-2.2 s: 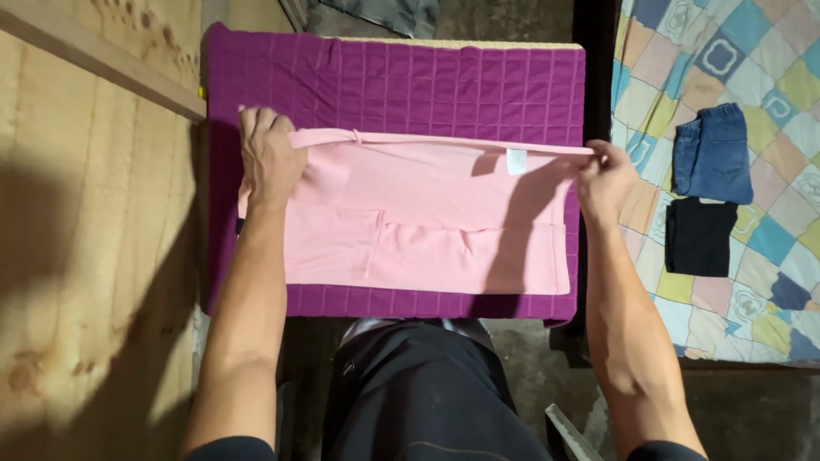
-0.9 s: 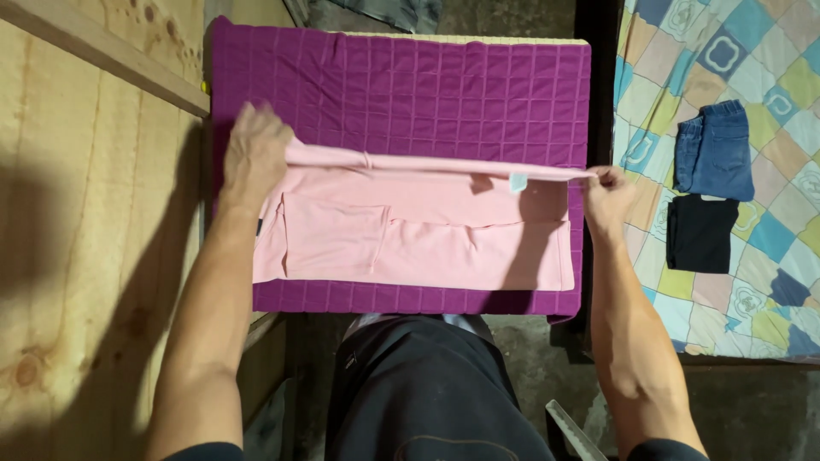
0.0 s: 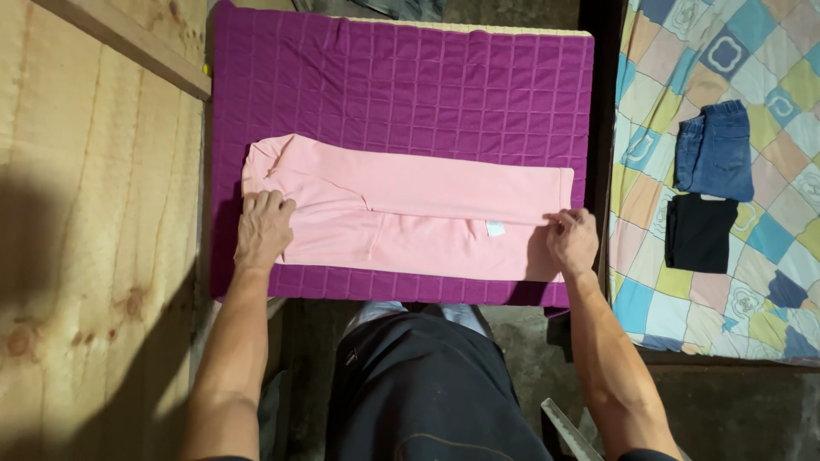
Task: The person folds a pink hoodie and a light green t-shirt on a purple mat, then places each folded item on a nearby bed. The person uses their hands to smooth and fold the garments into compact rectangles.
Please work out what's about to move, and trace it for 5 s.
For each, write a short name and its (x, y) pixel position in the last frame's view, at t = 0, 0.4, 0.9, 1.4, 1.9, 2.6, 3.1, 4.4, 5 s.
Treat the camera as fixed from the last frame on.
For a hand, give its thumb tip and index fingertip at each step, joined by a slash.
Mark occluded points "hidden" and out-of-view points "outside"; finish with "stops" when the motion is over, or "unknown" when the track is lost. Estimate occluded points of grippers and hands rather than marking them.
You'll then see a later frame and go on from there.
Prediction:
pink shirt: (407, 213) (400, 204) (402, 208) (400, 216) (380, 213) (372, 205) (386, 206) (395, 215) (396, 201)
left hand: (281, 217)/(287, 207) (298, 239)/(289, 204) (261, 195)/(248, 189) (247, 161)/(247, 165) (221, 135)/(225, 141) (232, 160)/(212, 132) (267, 216)/(246, 194) (271, 216)/(276, 209) (274, 169)/(261, 134)
right hand: (555, 220)/(547, 217) (543, 223)/(546, 214) (443, 209)/(438, 197) (280, 257)/(278, 224) (294, 242)/(298, 237) (295, 252)/(294, 234) (339, 233)/(352, 233) (353, 213)/(358, 214) (350, 173)/(373, 140)

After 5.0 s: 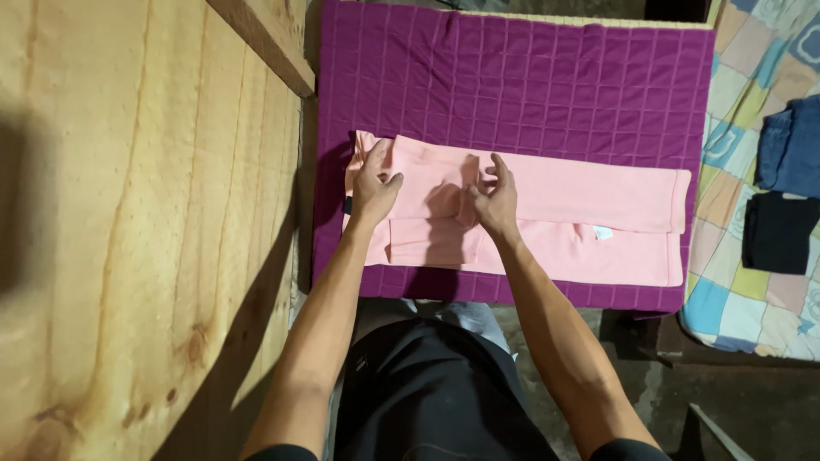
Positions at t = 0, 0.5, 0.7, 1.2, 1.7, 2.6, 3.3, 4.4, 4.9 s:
pink shirt: (516, 215) (517, 218) (519, 218) (520, 221) (516, 222) (505, 214) (493, 213) (458, 206) (446, 203)
left hand: (396, 178)/(384, 143) (383, 186)/(380, 187) (380, 189)/(379, 187) (383, 177)/(388, 179) (374, 192)/(369, 183) (489, 214)/(480, 188) (543, 251)/(539, 217) (492, 232)/(490, 221) (496, 213)/(480, 207)
right hand: (470, 185)/(494, 153) (472, 194)/(473, 186) (474, 191)/(471, 192) (476, 173)/(471, 175) (469, 198)/(476, 196) (601, 220)/(603, 208) (638, 223)/(638, 218) (507, 219)/(512, 201) (548, 219)/(551, 212)

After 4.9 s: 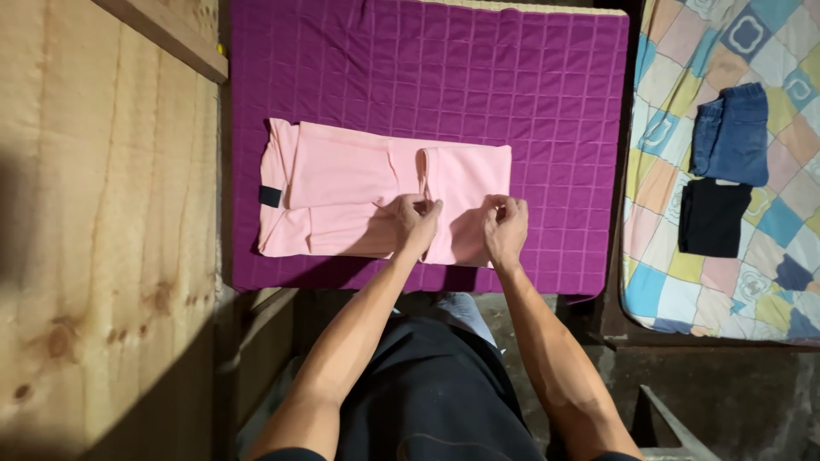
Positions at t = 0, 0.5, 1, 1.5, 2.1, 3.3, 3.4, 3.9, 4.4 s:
pink shirt: (387, 196) (387, 194) (389, 201) (387, 204) (385, 196) (307, 189) stops
left hand: (441, 205)/(425, 200) (440, 195)/(432, 196) (437, 195)/(422, 186) (434, 205)/(416, 180) (432, 230)/(427, 190) (304, 203)/(331, 187) (287, 201)/(320, 194) (255, 207)/(250, 199) (262, 195)/(244, 185)
right hand: (491, 208)/(494, 202) (502, 197)/(511, 193) (504, 191)/(511, 183) (500, 192)/(507, 187) (493, 205)/(507, 192) (305, 183)/(326, 148) (282, 182)/(303, 146) (318, 182)/(327, 165) (328, 208)/(346, 189)

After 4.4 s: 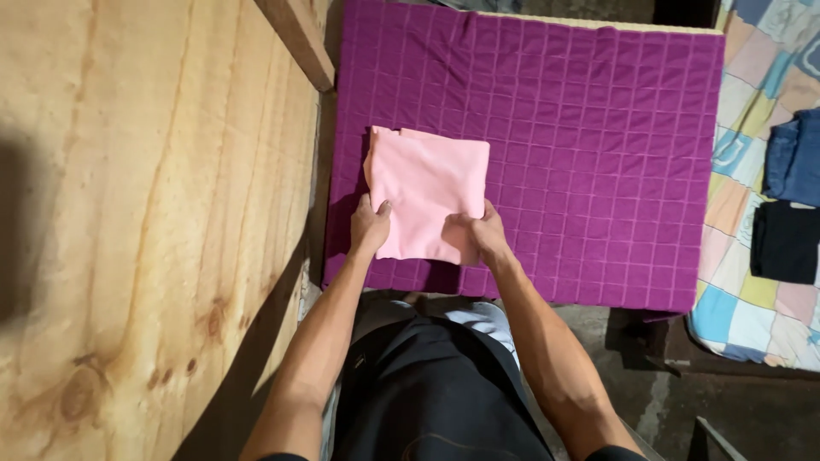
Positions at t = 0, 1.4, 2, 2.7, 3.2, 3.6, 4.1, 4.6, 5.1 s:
pink shirt: (428, 195) (552, 204) (545, 224) (540, 221) (542, 217) (531, 220) (530, 220) (541, 232) (561, 241)
left hand: (390, 201)/(368, 192) (510, 248)/(522, 242) (502, 237)/(484, 225) (488, 234)/(477, 244) (491, 194)/(486, 188) (479, 215)/(461, 196) (505, 245)/(478, 214) (513, 234)/(501, 225) (522, 228)/(520, 214)
right hand: (457, 215)/(468, 198) (578, 253)/(563, 236) (581, 244)/(592, 241) (584, 238)/(587, 237) (598, 199)/(594, 191) (588, 215)/(586, 207) (568, 228)/(585, 220) (583, 242)/(577, 234) (602, 273)/(607, 244)

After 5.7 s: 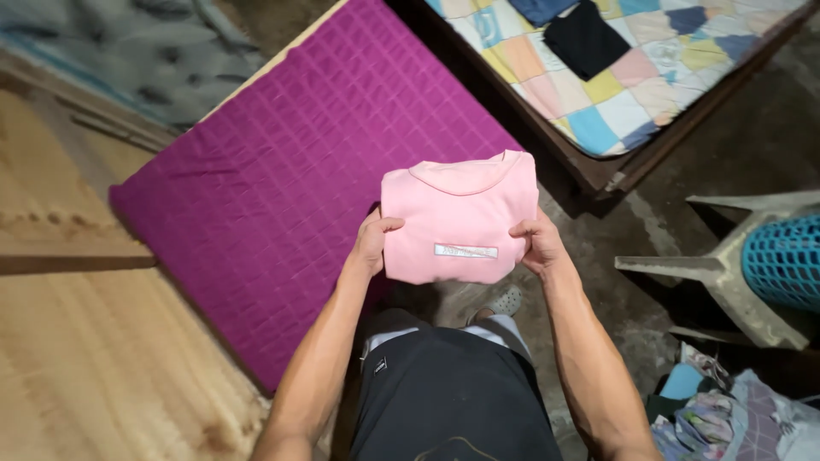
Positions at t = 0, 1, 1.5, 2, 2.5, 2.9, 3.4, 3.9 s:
pink shirt: (457, 219) (721, 115) (781, 14) outside outside outside outside outside
left hand: (400, 221)/(405, 200) (578, 157)/(572, 134) (637, 86)/(624, 64) (645, 56)/(619, 38) (640, 51)/(599, 50) outside (669, 7)/(656, 5) (720, 23)/(706, 20)
right hand: (514, 231)/(507, 191) (697, 147)/(686, 115) (735, 72)/(719, 50) (723, 30)/(703, 18) (703, 6)/(691, 7) outside outside outside

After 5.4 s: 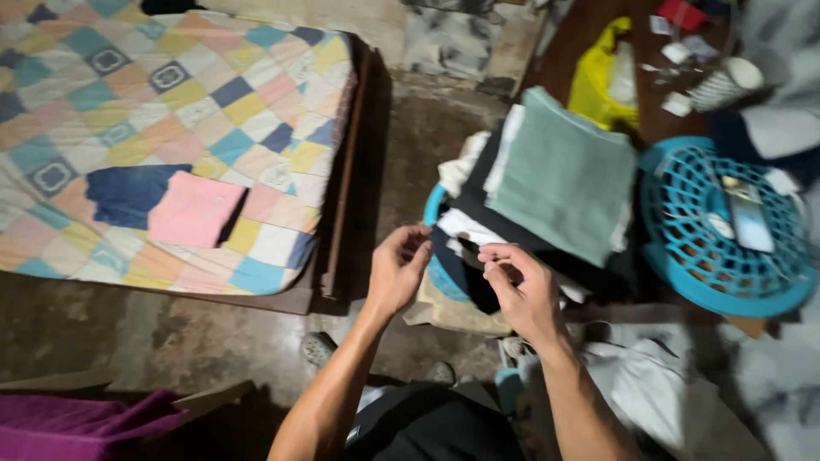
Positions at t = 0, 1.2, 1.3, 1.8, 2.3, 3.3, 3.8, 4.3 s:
light green t-shirt: (561, 177) (484, 282) (472, 331) (369, 377) outside outside outside outside
left hand: (429, 245)/(428, 233) (407, 310)/(441, 248) (381, 307)/(408, 255) (338, 383)/(351, 364) outside outside outside outside
right hand: (490, 266)/(485, 252) (554, 284)/(546, 289) (531, 297)/(523, 300) (395, 329)/(378, 329) outside outside outside/(70, 454) outside

